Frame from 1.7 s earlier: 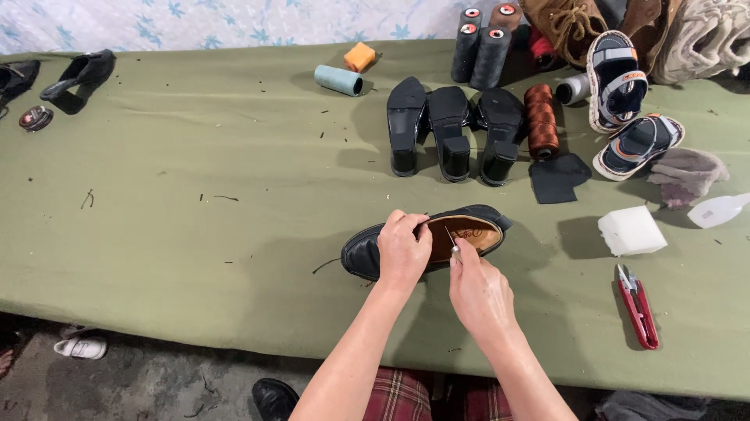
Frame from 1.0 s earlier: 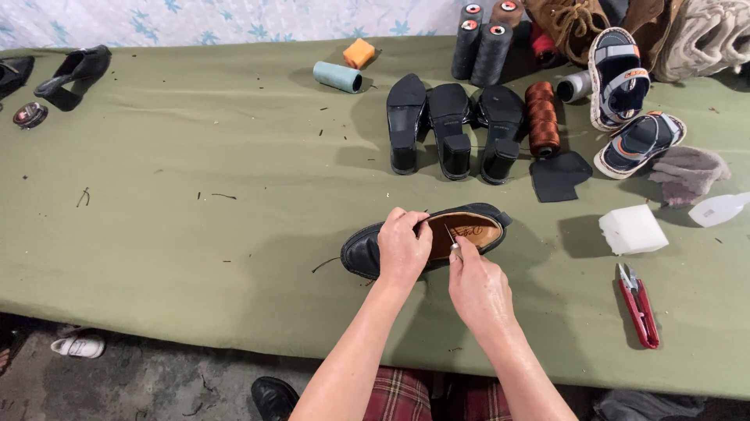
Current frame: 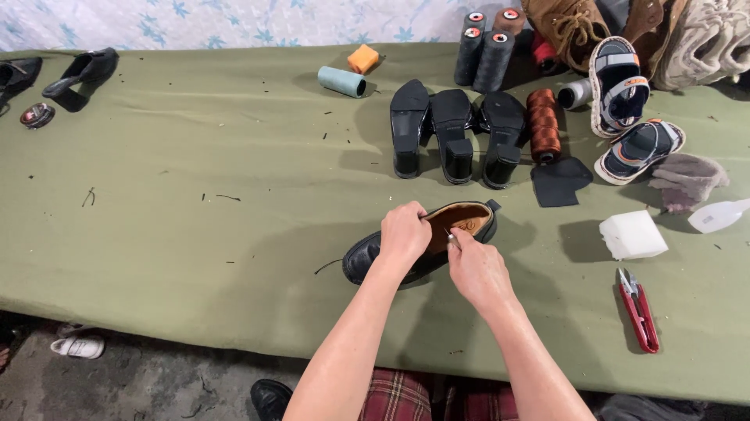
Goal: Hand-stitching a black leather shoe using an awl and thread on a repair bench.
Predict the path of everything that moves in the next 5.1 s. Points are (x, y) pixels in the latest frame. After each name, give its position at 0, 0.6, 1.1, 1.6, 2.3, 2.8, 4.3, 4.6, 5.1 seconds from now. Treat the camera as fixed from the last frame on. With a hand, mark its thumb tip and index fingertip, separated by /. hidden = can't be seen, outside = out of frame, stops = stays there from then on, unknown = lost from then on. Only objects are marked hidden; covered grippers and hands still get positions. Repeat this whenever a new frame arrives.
black leather loafer with tan lining: (422, 244) (421, 243) (421, 243) (428, 247) (423, 241) (422, 241) (447, 266) (443, 262) (440, 251)
wooden-handled stitching awl: (451, 237) (453, 236) (450, 237) (460, 252) (442, 228) (437, 226) (475, 316) (471, 316) (471, 295)
left hand: (420, 221)/(424, 222) (422, 214)/(422, 216) (419, 214)/(425, 214) (438, 225)/(444, 221) (429, 220)/(431, 217) (428, 220)/(428, 220) (456, 269)/(468, 263) (448, 268)/(462, 261) (445, 251)/(459, 244)
right hand: (454, 248)/(452, 235) (454, 248)/(452, 235) (453, 250)/(449, 235) (463, 270)/(466, 247) (444, 243)/(445, 242) (436, 230)/(442, 240) (466, 320)/(478, 311) (462, 323)/(479, 307) (467, 294)/(464, 306)

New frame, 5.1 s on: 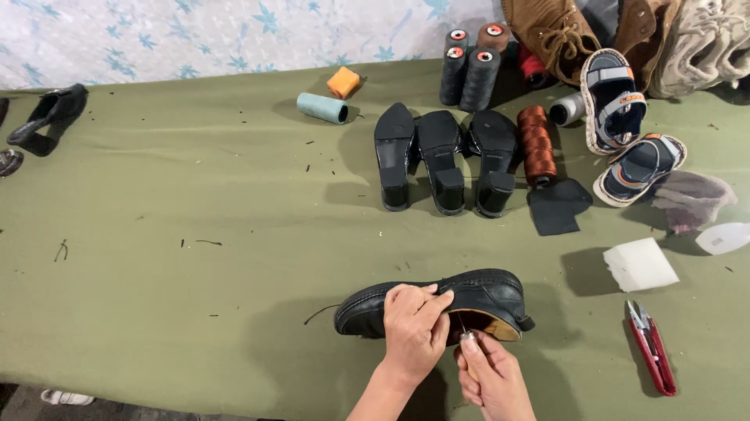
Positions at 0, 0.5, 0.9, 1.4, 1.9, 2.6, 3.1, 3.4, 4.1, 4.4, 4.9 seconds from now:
black leather loafer with tan lining: (431, 305) (423, 284) (422, 282) (422, 283) (422, 286) (422, 284) (443, 329) (444, 344) (442, 338) stops
wooden-handled stitching awl: (469, 341) (448, 266) (445, 265) (438, 271) (438, 268) (450, 278) (484, 357) (483, 370) (482, 364) (477, 369) (486, 363)
left hand: (437, 304)/(452, 297) (429, 259)/(433, 264) (428, 257)/(432, 253) (429, 256)/(431, 251) (431, 255)/(430, 256) (431, 256)/(434, 259) (445, 329)/(464, 324) (432, 345)/(452, 332) (443, 339)/(458, 333) (443, 335)/(456, 331) (440, 334)/(451, 327)
right hand: (465, 340)/(462, 354) (463, 288)/(460, 284) (456, 287)/(457, 281) (451, 290)/(452, 279) (449, 286)/(451, 280) (455, 286)/(454, 285) (477, 362)/(485, 341) (479, 380)/(487, 360) (480, 373)/(481, 354) (478, 371)/(476, 379) (481, 366)/(483, 382)

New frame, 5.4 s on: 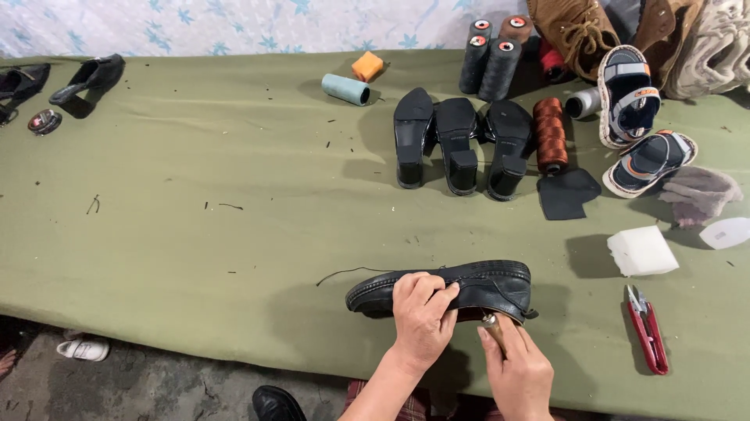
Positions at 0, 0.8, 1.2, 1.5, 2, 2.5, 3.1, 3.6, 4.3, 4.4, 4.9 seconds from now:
black leather loafer with tan lining: (443, 291) (441, 288) (440, 287) (440, 286) (440, 284) (440, 284) (439, 283) (438, 282) stops
wooden-handled stitching awl: (493, 326) (482, 324) (486, 322) (478, 320) (481, 322) (490, 314) (484, 313) (480, 307) (474, 311) stops
left hand: (445, 292)/(456, 288) (446, 288)/(455, 286) (445, 287)/(454, 283) (445, 286)/(454, 283) (442, 284)/(453, 281) (443, 284)/(454, 280) (442, 285)/(452, 277) (439, 284)/(449, 275) stops
right hand: (485, 332)/(499, 314) (482, 325)/(470, 330) (477, 327)/(483, 320) (477, 322)/(473, 332) (484, 313)/(467, 322) (482, 314)/(476, 321) (476, 314)/(472, 309) (473, 310)/(486, 294) (473, 306)/(472, 319) (469, 309)/(467, 319) (469, 305)/(466, 314)

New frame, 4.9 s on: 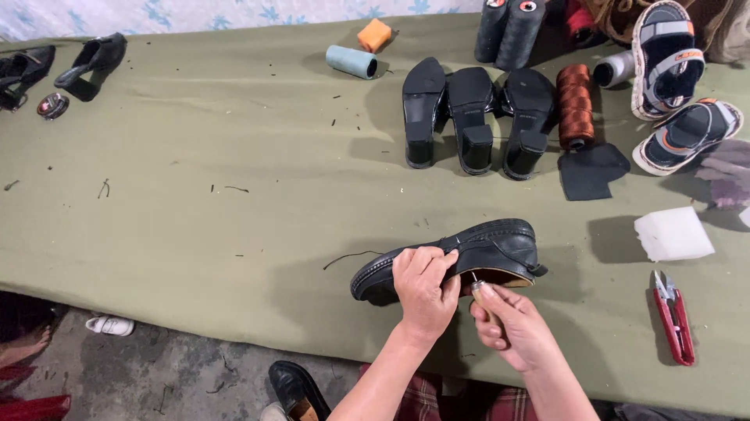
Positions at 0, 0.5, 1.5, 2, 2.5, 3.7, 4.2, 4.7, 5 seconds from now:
black leather loafer with tan lining: (446, 262) (446, 264) (450, 289) (453, 288) (450, 286) (452, 287) stops
wooden-handled stitching awl: (483, 297) (484, 297) (486, 322) (487, 324) (498, 320) (481, 335) (484, 326) (474, 343) (477, 329)
left hand: (444, 268)/(455, 255) (446, 268)/(456, 258) (460, 308)/(454, 290) (454, 282)/(458, 268) (452, 273)/(457, 269) (456, 270)/(455, 268) (455, 268)/(457, 271) stops
right hand: (481, 291)/(478, 300) (483, 291)/(482, 302) (482, 324)/(479, 335) (480, 325)/(477, 340) (486, 322)/(498, 317) (480, 318)/(469, 327) (471, 324)/(476, 327) (480, 326)/(458, 332) (463, 330)/(468, 340)

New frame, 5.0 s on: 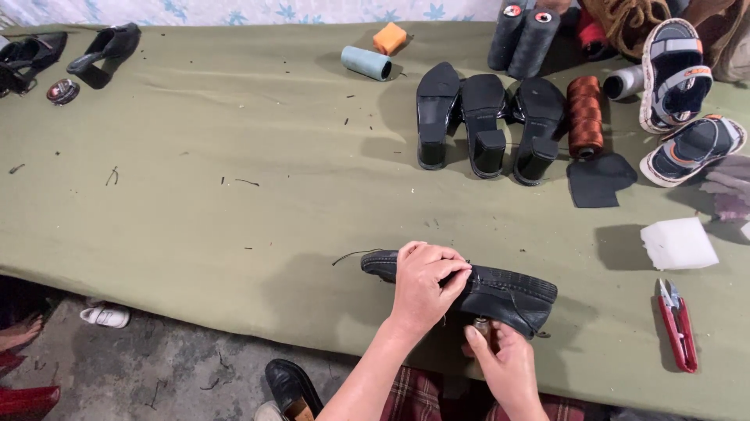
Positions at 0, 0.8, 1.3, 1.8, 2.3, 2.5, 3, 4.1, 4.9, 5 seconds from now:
black leather loafer with tan lining: (463, 290) (460, 266) (461, 267) (460, 266) (461, 265) (461, 265) (461, 264) (460, 265) (462, 272) (462, 273)
wooden-handled stitching awl: (483, 330) (496, 302) (495, 312) (495, 304) (495, 303) (492, 310) (497, 301) (488, 304) (490, 308) (492, 309)
left hand: (465, 265)/(466, 272) (477, 289)/(473, 258) (463, 273)/(469, 260) (462, 268)/(470, 257) (460, 268)/(470, 256) (461, 268)/(469, 257) (461, 266)/(468, 254) (461, 266)/(469, 253) (475, 269)/(477, 261) (474, 262)/(478, 266)
right hand: (469, 330)/(473, 340) (487, 303)/(487, 303) (497, 302)/(499, 326) (490, 303)/(488, 319) (487, 305)/(493, 302) (490, 304)/(494, 319) (491, 305)/(495, 295) (486, 303)/(485, 314) (491, 307)/(489, 326) (492, 307)/(476, 314)

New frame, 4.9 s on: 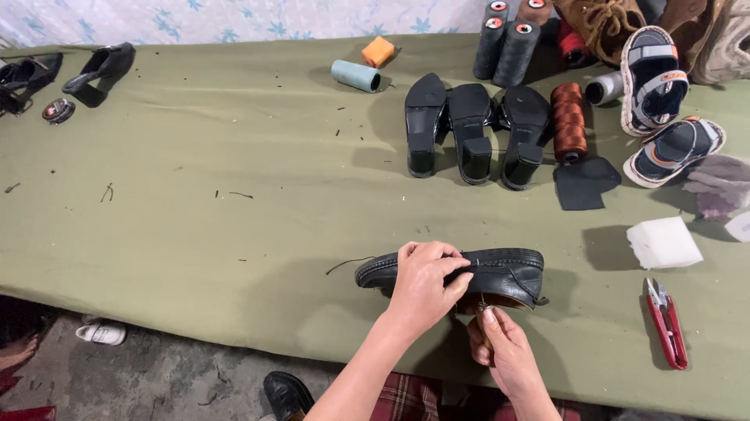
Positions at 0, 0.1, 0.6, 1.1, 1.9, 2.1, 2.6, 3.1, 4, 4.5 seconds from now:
black leather loafer with tan lining: (455, 277) (455, 278) (454, 278) (452, 281) (451, 282) (451, 281) (451, 281) (451, 273) (448, 262) (447, 257)
wooden-handled stitching awl: (484, 312) (486, 313) (482, 313) (478, 315) (478, 315) (478, 314) (480, 315) (481, 307) (481, 292) (482, 285)
left hand: (467, 274)/(469, 266) (466, 267)/(470, 271) (466, 261)/(471, 258) (463, 259)/(469, 265) (456, 259)/(458, 272) (463, 251)/(467, 267) (460, 253)/(468, 257) (457, 257)/(455, 271) (445, 254)/(452, 253) (444, 252)/(448, 252)
right hand: (485, 312)/(484, 330) (487, 311)/(471, 319) (483, 311)/(466, 317) (480, 312)/(462, 320) (477, 313)/(460, 313) (478, 312)/(460, 312) (479, 313)/(463, 317) (483, 302)/(471, 317) (476, 292)/(477, 287) (474, 285)/(478, 291)

